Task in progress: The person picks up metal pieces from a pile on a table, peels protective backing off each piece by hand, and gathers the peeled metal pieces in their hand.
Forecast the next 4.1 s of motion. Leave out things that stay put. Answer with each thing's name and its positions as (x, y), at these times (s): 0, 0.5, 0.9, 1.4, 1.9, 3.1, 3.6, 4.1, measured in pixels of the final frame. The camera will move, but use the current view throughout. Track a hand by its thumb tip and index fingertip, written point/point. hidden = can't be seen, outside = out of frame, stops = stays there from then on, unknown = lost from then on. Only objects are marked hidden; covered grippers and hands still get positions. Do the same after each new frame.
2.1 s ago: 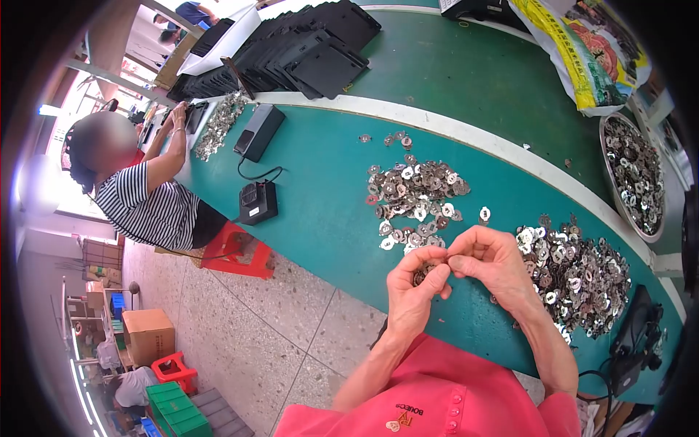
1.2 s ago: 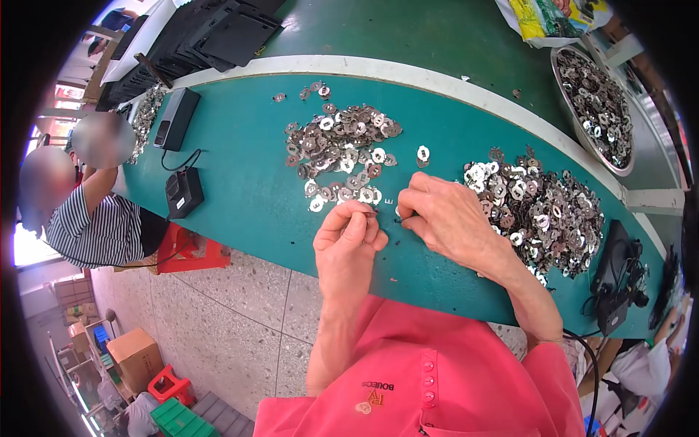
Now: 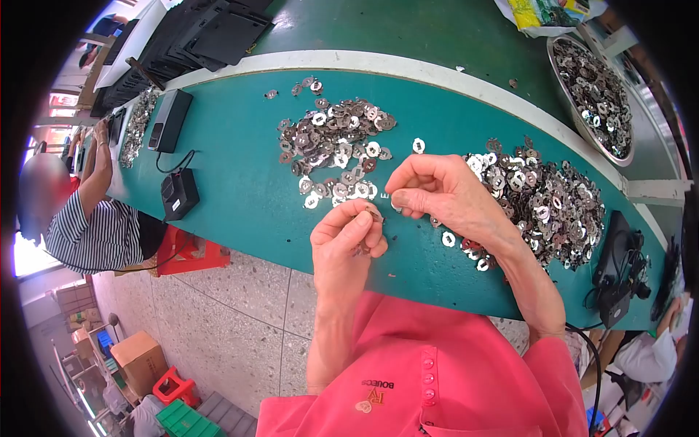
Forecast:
small oval metal piece: hidden hidden hidden hidden hidden (412, 181) (412, 182) (391, 196)
left hand: (364, 213)/(371, 208) (356, 214)/(363, 206) (357, 216)/(361, 211) (361, 218)/(359, 206) (373, 218)/(374, 204) (367, 217)/(368, 196) (369, 214)/(369, 197) (377, 210)/(377, 200)
right hand: (398, 202)/(394, 193) (414, 205)/(410, 196) (410, 207)/(409, 196) (416, 202)/(411, 191) (393, 209)/(385, 204) (420, 195)/(416, 175) (414, 191)/(417, 176) (399, 201)/(402, 198)

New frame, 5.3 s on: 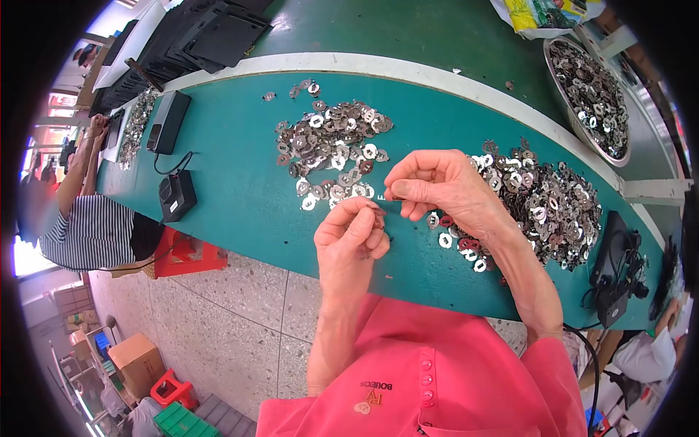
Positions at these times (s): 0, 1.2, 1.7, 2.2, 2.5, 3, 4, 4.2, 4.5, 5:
handful of small metal pieces: (369, 212) hidden hidden (384, 201) (401, 186) (514, 155) hidden hidden hidden hidden
small oval metal piece: hidden hidden hidden hidden hidden hidden hidden hidden (371, 196) (356, 206)
left hand: (362, 207)/(372, 205) (368, 213)/(369, 215) (390, 217)/(381, 226) (381, 211)/(385, 210) (396, 189)/(397, 184) (514, 162)/(516, 158) (321, 212)/(315, 197) (329, 222)/(321, 203) (339, 222)/(334, 213) (338, 215)/(340, 202)
right hand: (396, 185)/(393, 184) (405, 203)/(406, 198) (398, 202)/(402, 200) (417, 186)/(407, 185) (436, 183)/(422, 182) (565, 170)/(568, 163) (405, 204)/(403, 186) (371, 205)/(363, 185) (379, 199)/(378, 187) (369, 209)/(365, 202)

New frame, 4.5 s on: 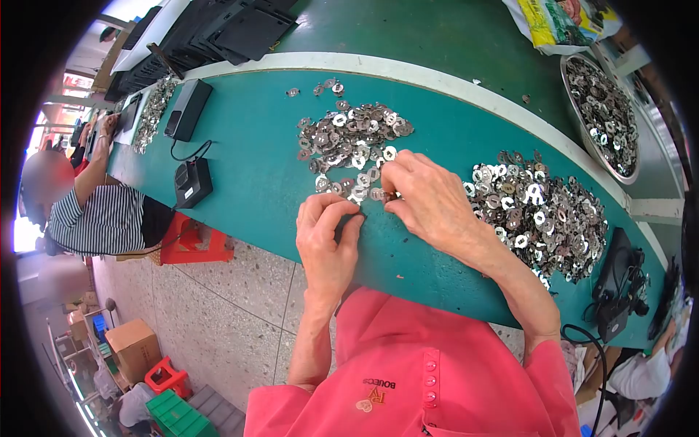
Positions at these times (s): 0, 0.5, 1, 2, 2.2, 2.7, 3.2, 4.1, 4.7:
handful of small metal pieces: hidden (356, 214) (361, 219) (357, 221) (348, 220) (327, 218) (307, 217) (350, 221) (314, 210)
small oval metal piece: (390, 197) (375, 205) (374, 209) hidden hidden hidden hidden hidden hidden
left hand: (356, 219)/(353, 211) (357, 213)/(360, 200) (374, 224)/(369, 202) (369, 222)/(367, 205) (372, 222)/(373, 200) (356, 214)/(358, 207) (297, 217)/(300, 197) (362, 220)/(359, 209) (309, 219)/(313, 209)
right hand: (397, 200)/(397, 188) (388, 209)/(385, 201) (381, 208)/(381, 205) (378, 208)/(378, 208) (383, 210)/(383, 208) (367, 203)/(367, 201) (373, 205)/(367, 193) (367, 202)/(363, 199) (387, 199)/(383, 186)

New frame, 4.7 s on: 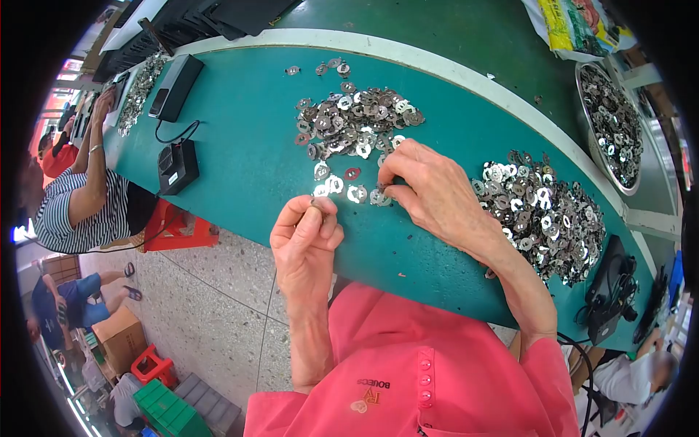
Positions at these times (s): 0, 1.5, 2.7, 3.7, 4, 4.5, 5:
handful of small metal pieces: (316, 203) (340, 211) (334, 216) (344, 213) stops
left hand: (309, 212)/(314, 201) (329, 209)/(341, 197) (337, 214)/(342, 203) (343, 213)/(347, 193) stops
right hand: (395, 194)/(391, 179) (378, 192)/(381, 183) (400, 199)/(400, 190) (420, 214)/(411, 190) (413, 201)/(412, 191) (409, 208)/(416, 198) (421, 215)/(422, 208)

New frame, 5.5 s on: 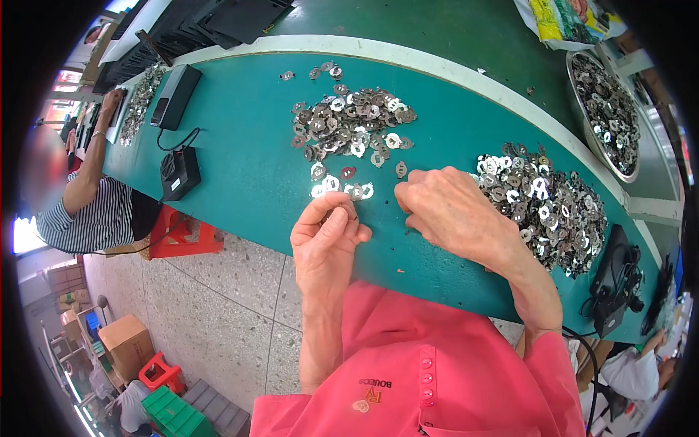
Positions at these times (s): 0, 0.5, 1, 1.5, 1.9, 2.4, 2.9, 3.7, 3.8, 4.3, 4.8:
handful of small metal pieces: (336, 212) (337, 213) (339, 212) (347, 214) (347, 214) (343, 217) (368, 214) (359, 218) (342, 213) (327, 216) (329, 211)
small oval metal piece: hidden hidden hidden hidden hidden hidden hidden hidden (365, 191) (379, 189) hidden
left hand: (339, 213)/(343, 196) (342, 212)/(346, 197) (345, 214)/(350, 193) (352, 213)/(358, 194) (353, 214)/(358, 197) (350, 213)/(356, 198) (362, 205)/(373, 193) (344, 209)/(355, 197) (331, 208)/(341, 198) (319, 223)/(317, 209) (331, 215)/(334, 192)
right hand: (421, 216)/(422, 208) (420, 204)/(424, 196) (420, 198)/(428, 191) (415, 205)/(418, 203) (414, 196)/(410, 184) (421, 196)/(423, 182) (389, 206)/(390, 199) (375, 202)/(366, 195) (377, 189)/(369, 177) (387, 194)/(375, 180) (376, 201)/(365, 195)

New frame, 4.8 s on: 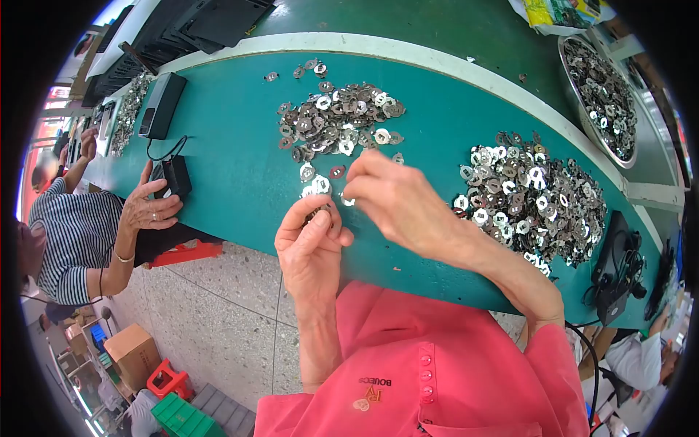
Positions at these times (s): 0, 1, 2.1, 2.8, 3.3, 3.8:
handful of small metal pieces: (319, 214) (326, 213) hidden (336, 209) (329, 211) (356, 216)
small oval metal piece: (348, 199) (378, 188) (377, 196) hidden hidden hidden
right hand: (367, 200)/(355, 195) (388, 195)/(389, 179) (387, 195)/(387, 187) (357, 191)/(357, 193) (364, 181)/(353, 180) (360, 185)/(355, 181)

